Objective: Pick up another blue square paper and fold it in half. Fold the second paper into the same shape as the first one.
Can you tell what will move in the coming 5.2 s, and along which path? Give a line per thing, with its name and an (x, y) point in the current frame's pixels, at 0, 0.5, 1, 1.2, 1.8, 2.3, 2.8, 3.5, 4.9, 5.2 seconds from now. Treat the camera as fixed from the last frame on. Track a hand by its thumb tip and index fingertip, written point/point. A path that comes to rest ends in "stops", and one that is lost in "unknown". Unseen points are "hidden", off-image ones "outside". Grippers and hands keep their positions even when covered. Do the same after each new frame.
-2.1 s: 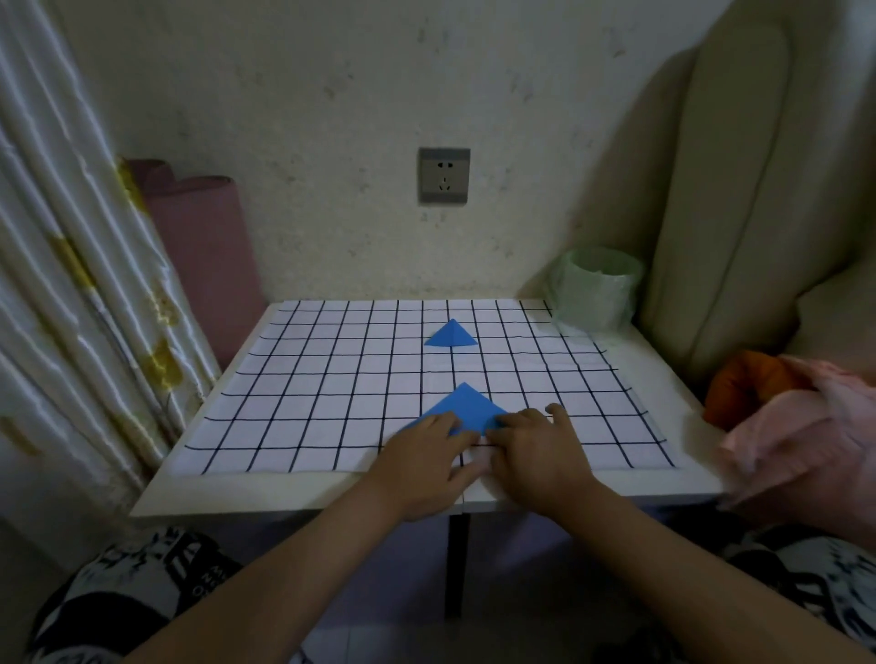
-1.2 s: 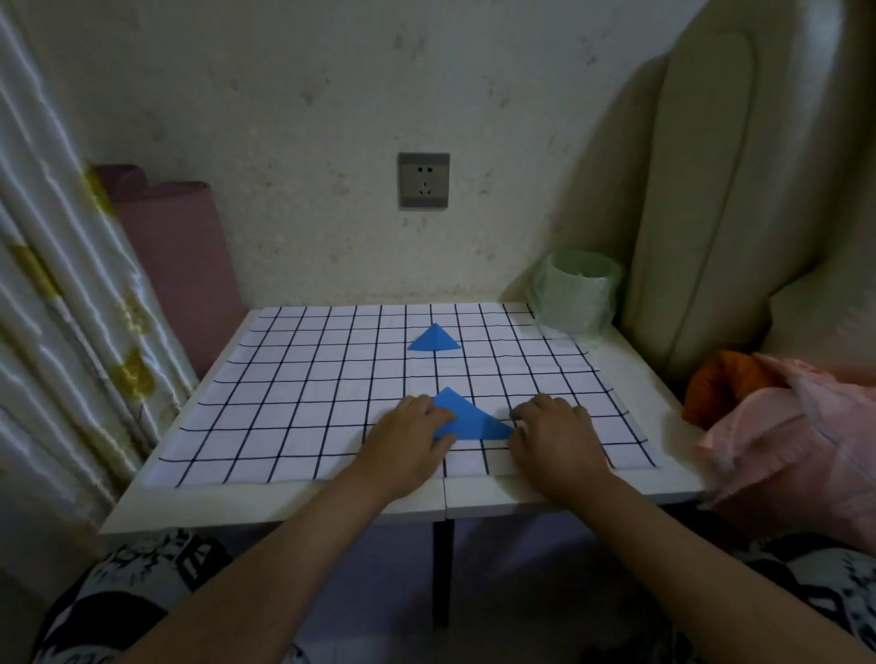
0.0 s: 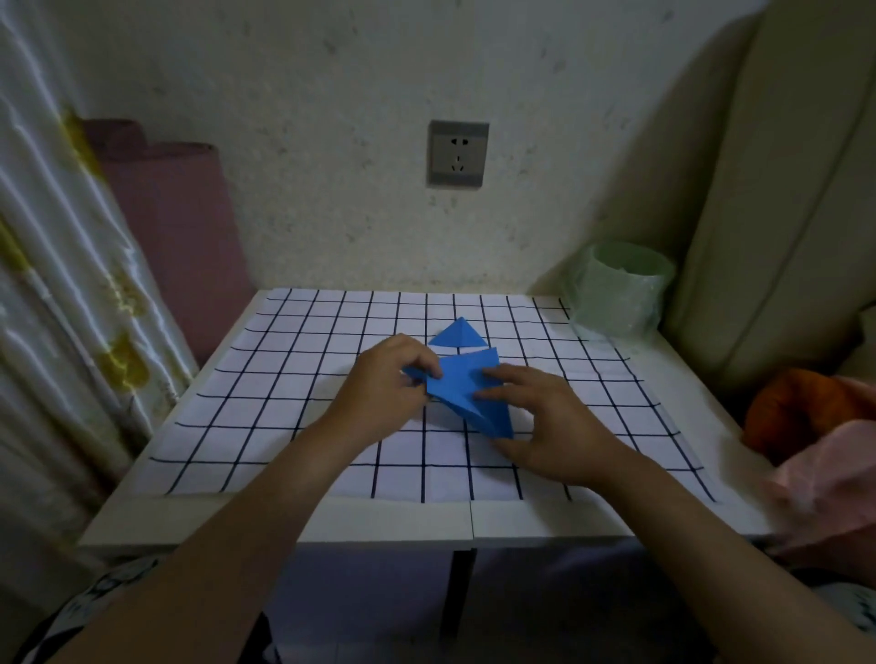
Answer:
blue origami paper: (464, 386) (454, 405) (458, 407) (454, 405) (459, 420) (452, 405) (446, 404) (456, 413) stops
left hand: (431, 390)/(440, 377) (418, 432)/(435, 391) (440, 429)/(458, 413) (430, 436)/(452, 417) (436, 454)/(443, 440) (438, 421)/(416, 437) (434, 404)/(439, 387) (441, 418)/(437, 385) (445, 365)/(445, 349) (446, 367)/(446, 347)
right hand: (492, 443)/(473, 392) (481, 454)/(464, 415) (466, 469)/(460, 397) (483, 479)/(457, 408) (486, 456)/(485, 460) (468, 413)/(476, 424) (453, 395)/(463, 366) (457, 389)/(467, 401) (460, 370)/(452, 359) (461, 369)/(449, 364)

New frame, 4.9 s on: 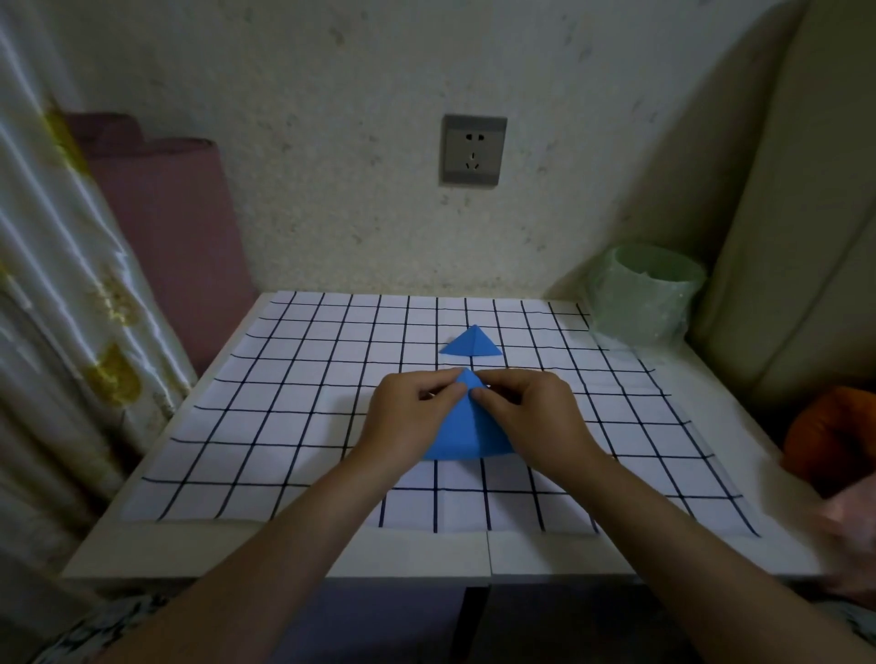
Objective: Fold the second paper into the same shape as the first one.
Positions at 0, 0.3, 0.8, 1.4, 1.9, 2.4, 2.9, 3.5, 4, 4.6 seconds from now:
blue origami paper: (467, 427) (469, 427) (475, 434) (481, 436) (478, 447) (477, 453) (489, 447) (478, 440) (483, 446) (473, 452)
left hand: (460, 380)/(459, 362) (460, 383)/(460, 360) (466, 392)/(469, 370) (472, 394)/(473, 374) (463, 422)/(455, 391) (466, 426)/(483, 426) (467, 456)/(490, 461) (482, 511)/(485, 498) (477, 514)/(490, 475) (416, 493)/(424, 470)
right hand: (476, 386)/(467, 374) (477, 385)/(464, 379) (478, 390)/(475, 398) (483, 392)/(480, 401) (485, 410)/(487, 426) (477, 408)/(481, 394) (499, 439)/(481, 435) (495, 458)/(491, 446) (515, 508)/(503, 491) (507, 499)/(494, 476)

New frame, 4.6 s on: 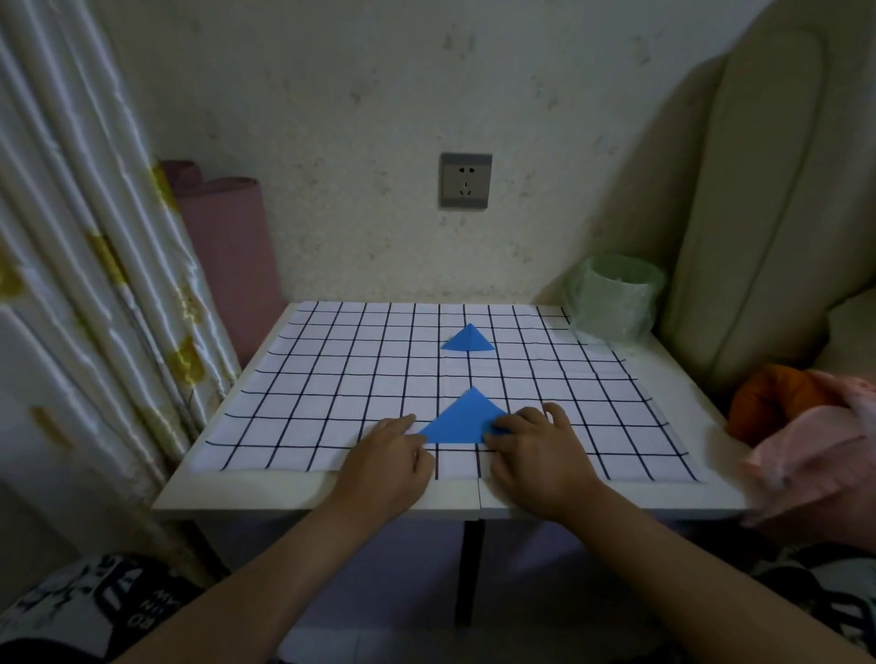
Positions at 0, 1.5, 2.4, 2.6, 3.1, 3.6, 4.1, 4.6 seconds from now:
blue origami paper: (467, 419) (490, 418) (482, 414) (479, 416) (481, 397) (473, 398) (465, 401) (470, 389)
left hand: (421, 449)/(428, 435) (522, 465)/(525, 428) (483, 435)/(473, 377) (469, 425)/(470, 371) (466, 378)/(470, 372) (438, 405)/(452, 398) (447, 436)/(455, 406) (456, 434)/(466, 394)
right hand: (493, 453)/(484, 440) (554, 445)/(553, 451) (491, 436)/(498, 399) (490, 435)/(499, 384) (492, 407)/(497, 378) (507, 442)/(483, 394) (498, 443)/(479, 399) (490, 424)/(479, 416)

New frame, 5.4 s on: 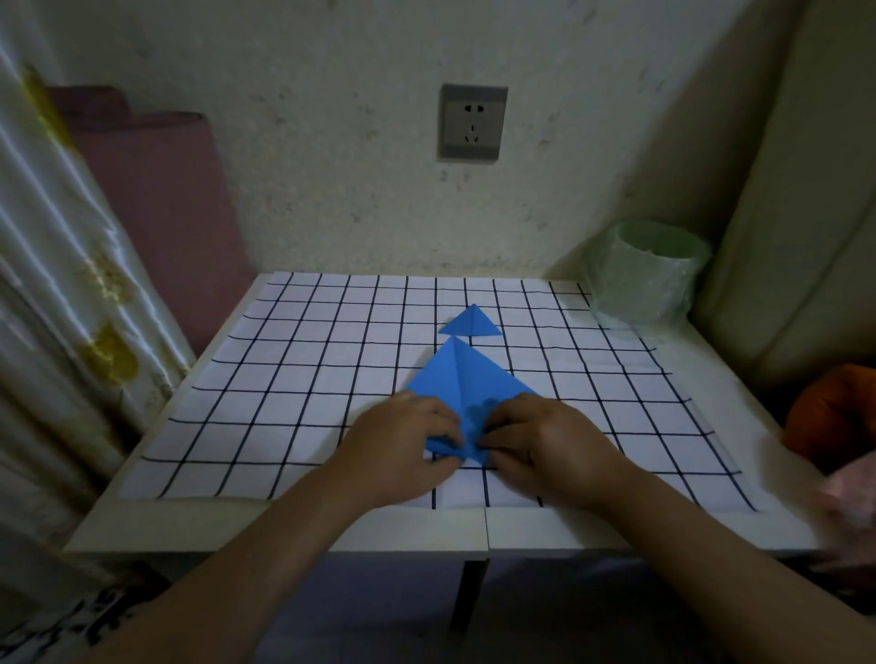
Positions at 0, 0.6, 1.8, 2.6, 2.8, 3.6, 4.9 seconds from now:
blue origami paper: (461, 394) (458, 396) (458, 392) (465, 402) (470, 401) (461, 405) (479, 427)
left hand: (465, 457)/(465, 441) (463, 430)/(448, 436) (449, 444)/(472, 441) (455, 461)/(485, 433) (460, 462)/(488, 431) (422, 461)/(440, 449) (463, 441)/(447, 429)
right hand: (487, 453)/(480, 447) (475, 424)/(500, 433) (479, 448)/(477, 449) (527, 437)/(543, 462) (525, 447)/(524, 451) (505, 447)/(487, 449) (533, 426)/(490, 397)

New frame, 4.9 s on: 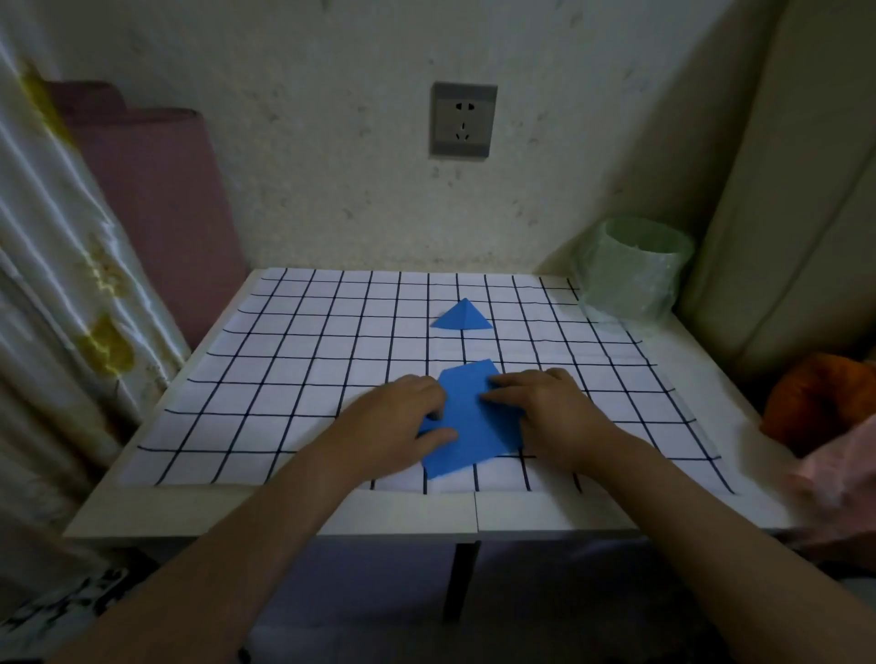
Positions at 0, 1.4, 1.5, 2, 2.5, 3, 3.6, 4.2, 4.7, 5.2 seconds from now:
blue origami paper: (469, 416) (451, 403) (452, 403) (450, 401) (451, 398) (445, 397) (436, 394) (447, 398) stops
left hand: (454, 429)/(438, 417) (439, 433)/(433, 440) (437, 429)/(435, 438) (442, 411)/(433, 413) (444, 423)/(444, 425) (441, 448)/(452, 426) (442, 451)/(455, 425) (449, 456)/(460, 425) (455, 462)/(466, 426) (446, 454)/(459, 425)
right hand: (521, 415)/(480, 387) (470, 449)/(471, 428) (469, 434)/(475, 432) (463, 408)/(486, 428) (464, 408)/(491, 426) (461, 409)/(487, 422) (460, 412)/(447, 391) (479, 448)/(457, 434) (502, 430)/(520, 453) (490, 444)/(471, 443)

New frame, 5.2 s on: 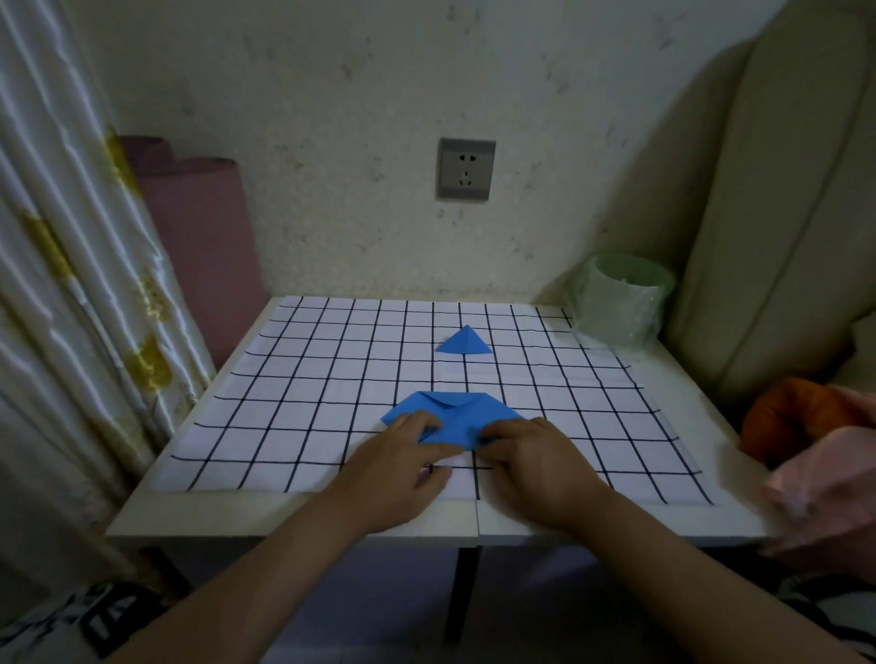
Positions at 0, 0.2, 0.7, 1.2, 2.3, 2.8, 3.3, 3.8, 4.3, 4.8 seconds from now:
blue origami paper: (457, 416) (452, 420) (452, 420) (460, 421) (459, 407) (462, 407) (451, 405) (441, 406) (455, 408) (457, 356)
left hand: (450, 464)/(461, 439) (419, 455)/(433, 442) (417, 412)/(429, 395) (447, 436)/(458, 410) (452, 416)/(449, 410) (447, 403)/(459, 382) (458, 448)/(452, 401) (407, 414)/(396, 429) (454, 418)/(452, 412) (442, 361)/(451, 369)
right hand: (490, 457)/(472, 457) (488, 451)/(479, 462) (485, 445)/(478, 456) (499, 423)/(467, 406) (472, 414)/(469, 417) (474, 401)/(471, 379) (463, 439)/(466, 387) (467, 420)/(465, 394) (460, 405)/(464, 397) (490, 347)/(523, 305)

